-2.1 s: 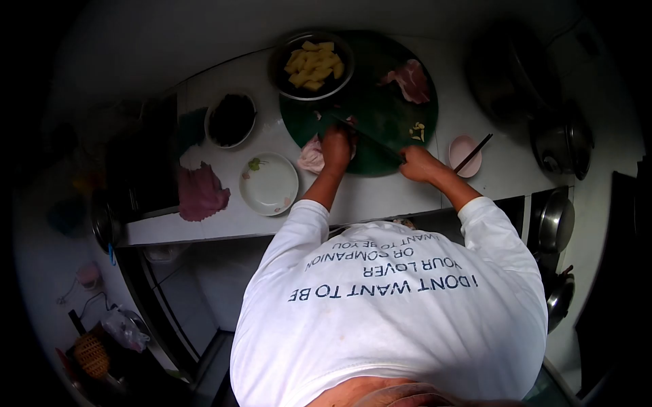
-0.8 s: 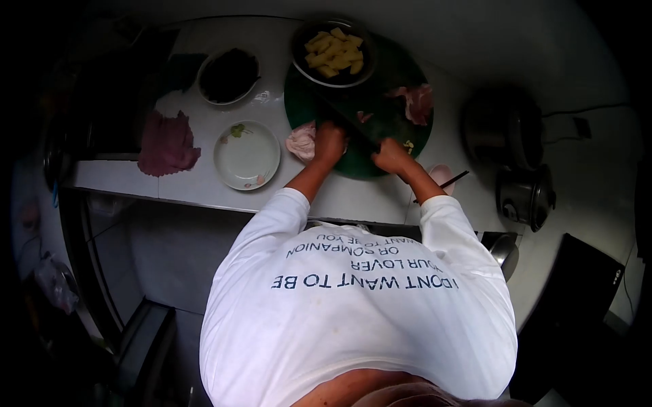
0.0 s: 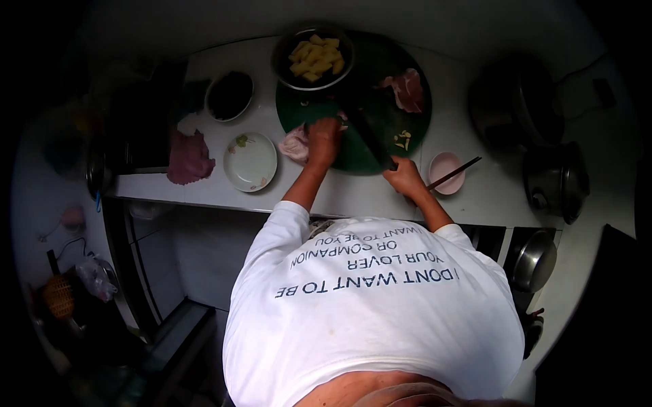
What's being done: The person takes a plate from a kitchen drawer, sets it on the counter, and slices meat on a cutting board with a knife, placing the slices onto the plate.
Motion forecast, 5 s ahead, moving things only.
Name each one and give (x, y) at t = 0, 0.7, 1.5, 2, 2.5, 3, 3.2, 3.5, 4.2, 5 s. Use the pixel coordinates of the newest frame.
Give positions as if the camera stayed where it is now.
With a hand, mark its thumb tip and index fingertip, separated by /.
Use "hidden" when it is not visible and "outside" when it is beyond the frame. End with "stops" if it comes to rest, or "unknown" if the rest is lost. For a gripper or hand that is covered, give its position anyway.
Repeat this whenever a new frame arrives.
dark kitchen knife: (367, 134) (361, 151) (343, 128) (342, 129) (354, 146) (331, 124) (332, 130) (353, 138) (350, 145) (364, 144)
left hand: (340, 133)/(338, 129) (337, 139)/(336, 136) (337, 137)/(337, 135) (331, 130)/(330, 130) (335, 140)/(333, 138) (335, 139)/(333, 138) (336, 136)/(334, 133) (333, 139)/(332, 134) (324, 148)/(328, 136) (333, 144)/(331, 138)
right hand: (387, 171)/(387, 165) (382, 182)/(381, 174) (370, 152)/(372, 149) (362, 149)/(361, 138) (376, 176)/(374, 166) (359, 154)/(360, 151) (360, 154)/(360, 150) (381, 162)/(381, 157) (375, 179)/(375, 171) (385, 179)/(385, 174)

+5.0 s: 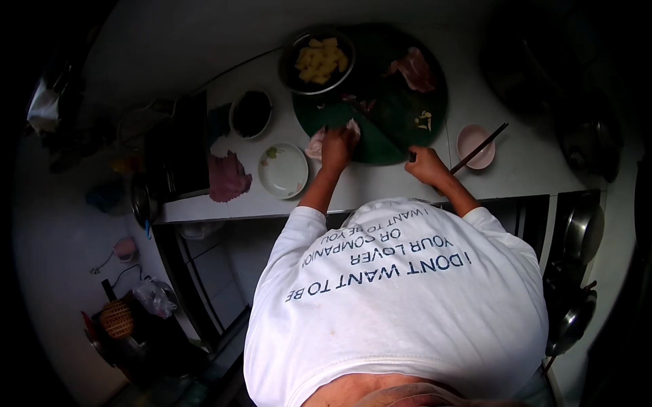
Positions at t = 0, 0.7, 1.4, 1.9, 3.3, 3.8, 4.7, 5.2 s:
dark kitchen knife: (382, 133) (376, 139) (348, 120) (369, 136) (372, 138) (349, 129) (354, 130) (366, 121)
right hand: (410, 164)/(409, 159) (406, 168)/(408, 162) (376, 141)/(378, 135) (400, 154)/(400, 145) (400, 159)/(400, 154) (377, 144)/(378, 138) (384, 147)/(386, 143) (387, 147)/(386, 135)

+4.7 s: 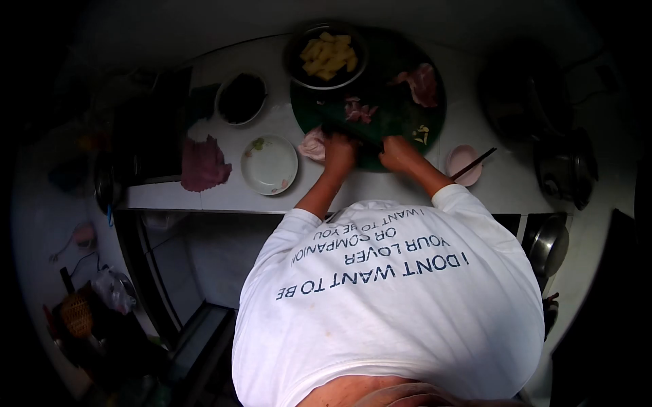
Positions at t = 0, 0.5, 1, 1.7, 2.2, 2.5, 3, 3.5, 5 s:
dark kitchen knife: (357, 133) (373, 127) (370, 149) (345, 135) (369, 122) (369, 150) (355, 132) (369, 148) (335, 117)
left hand: (356, 144)/(356, 136) (348, 138)/(346, 131) (348, 139)/(347, 132) (348, 141)/(349, 131) (351, 141)/(347, 135) (349, 142)/(348, 135) (353, 149)/(354, 142) (344, 135)/(342, 134) (346, 133)/(345, 131)
right hand: (385, 155)/(386, 151) (391, 156)/(390, 144) (401, 177)/(399, 168) (374, 155)/(375, 150) (392, 154)/(391, 144) (399, 172)/(398, 165) (380, 153)/(380, 145) (398, 175)/(397, 169) (369, 145)/(371, 142)

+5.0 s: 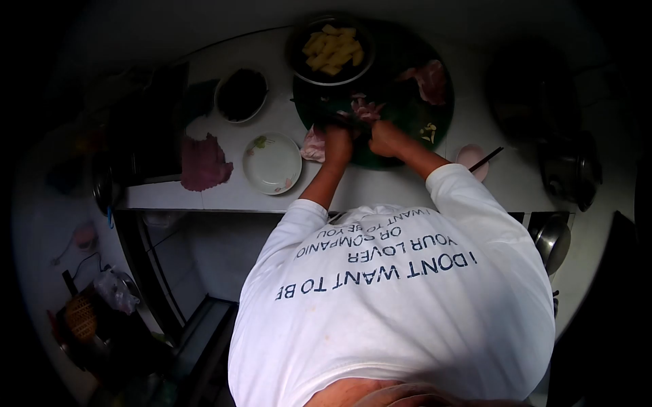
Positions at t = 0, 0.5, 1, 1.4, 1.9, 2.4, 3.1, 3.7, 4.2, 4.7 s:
dark kitchen knife: (340, 115) (369, 130) (374, 148) (363, 140) (376, 139) (363, 138) (372, 146) (346, 130) (326, 125) (350, 126)
left hand: (352, 131)/(351, 129) (349, 132)/(346, 126) (348, 134)/(347, 133) (348, 132)/(346, 129) (351, 130)/(350, 128) (350, 136)/(351, 131) (350, 134)/(349, 133) (347, 132)/(345, 128) (352, 139)/(353, 129) (346, 134)/(341, 115)
right hand: (376, 144)/(378, 140) (400, 155)/(398, 144) (405, 174)/(403, 163) (393, 156)/(395, 153) (404, 161)/(403, 155) (393, 157)/(393, 151) (403, 168)/(401, 161) (377, 147)/(377, 139) (358, 133)/(353, 115) (374, 144)/(372, 127)

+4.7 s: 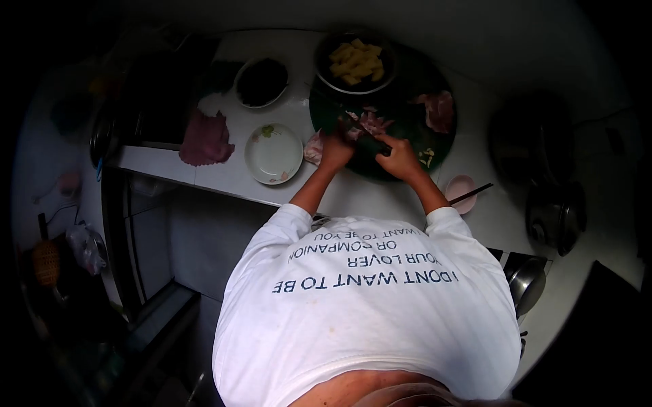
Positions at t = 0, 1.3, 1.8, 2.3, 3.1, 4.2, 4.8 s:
dark kitchen knife: (359, 132) (389, 143) (386, 159) (391, 172) (386, 182) (392, 176) (381, 178)
pale fatty slab of pork: (315, 149) (315, 149) (315, 149) (324, 152) (332, 165) (322, 118) (322, 118)
small pink chunk of pork: hidden (351, 136) (357, 136) (364, 142) (364, 142) (360, 132) (359, 146)
left hand: (351, 141)/(350, 122) (339, 116)/(342, 102) (359, 144)/(359, 137) (320, 140)/(317, 133) (340, 165)/(330, 148) (359, 133)/(356, 130) (359, 153)/(358, 147)
right hand: (377, 153)/(378, 138) (384, 185)/(386, 189) (390, 203)/(388, 200) (390, 214)/(390, 213) (384, 219)/(386, 217) (388, 219)/(389, 220) (385, 212)/(386, 210)

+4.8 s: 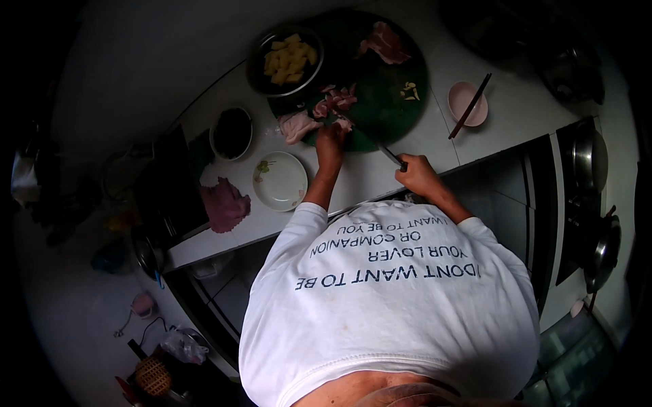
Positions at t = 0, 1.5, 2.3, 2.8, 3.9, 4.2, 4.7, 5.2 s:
dark kitchen knife: (375, 141) (356, 130) (350, 107) (365, 138) (354, 124) (360, 120) (365, 138) (336, 120)
right hand: (400, 170)/(401, 167) (390, 152)/(391, 147) (382, 132)/(384, 128) (393, 163)/(394, 158) (387, 149)/(388, 142) (392, 150)/(392, 142) (397, 163)/(397, 156) (369, 142)/(371, 135)

